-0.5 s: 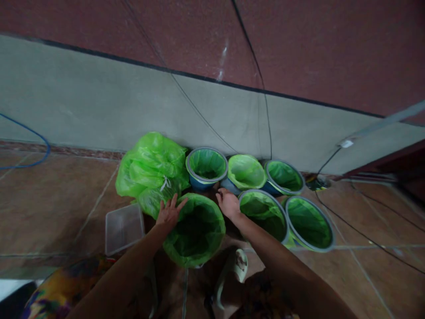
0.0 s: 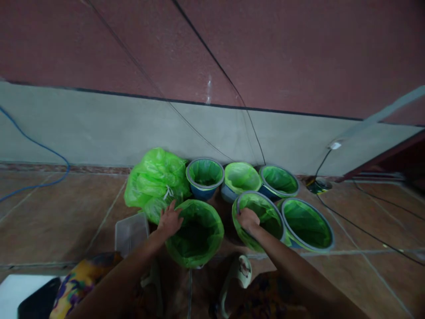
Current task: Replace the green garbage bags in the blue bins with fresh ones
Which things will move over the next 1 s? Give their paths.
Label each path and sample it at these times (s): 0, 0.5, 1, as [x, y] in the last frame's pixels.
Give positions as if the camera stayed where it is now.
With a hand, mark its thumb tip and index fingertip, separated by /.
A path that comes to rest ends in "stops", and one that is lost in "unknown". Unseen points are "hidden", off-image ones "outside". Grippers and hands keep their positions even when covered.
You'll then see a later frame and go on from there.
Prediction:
gray plastic bin ring: [260, 218] [201, 220] [195, 225]
left hand: [181, 218]/[182, 210] [175, 203]/[178, 208] unknown
right hand: [238, 216]/[240, 219] [209, 254]/[206, 255] [221, 217]/[223, 209]

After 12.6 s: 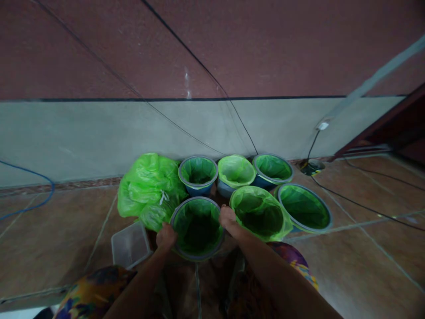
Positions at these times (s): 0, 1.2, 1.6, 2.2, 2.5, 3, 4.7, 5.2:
gray plastic bin ring: [197, 228] [200, 224] [174, 197] [155, 198] [143, 199] [126, 202] [197, 231] [200, 224]
left hand: [172, 233]/[170, 230] [176, 225]/[170, 227] [145, 207]/[141, 211] [130, 197]/[124, 206] [122, 195]/[117, 205] [102, 201]/[97, 210] [168, 225]/[169, 230] [173, 232]/[173, 231]
right hand: [223, 214]/[222, 211] [225, 212]/[223, 210] [217, 212]/[213, 213] [217, 267]/[213, 258] [181, 258]/[181, 247] [184, 246]/[184, 250] [222, 212]/[221, 215] [222, 206]/[223, 207]

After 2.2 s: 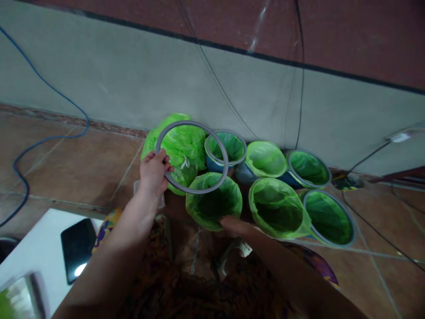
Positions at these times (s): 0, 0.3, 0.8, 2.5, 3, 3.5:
gray plastic bin ring: [192, 158] [182, 155] [167, 153] [217, 202] stops
left hand: [169, 149]/[163, 156] [163, 144]/[157, 153] [144, 144]/[139, 151] [191, 188]/[190, 192] [191, 195]/[191, 194] [192, 195]/[191, 195]
right hand: [224, 236]/[221, 229] [195, 219]/[195, 210] [197, 210]/[196, 213] [245, 193]/[243, 196] [243, 187]/[242, 189] [241, 191]/[241, 192]

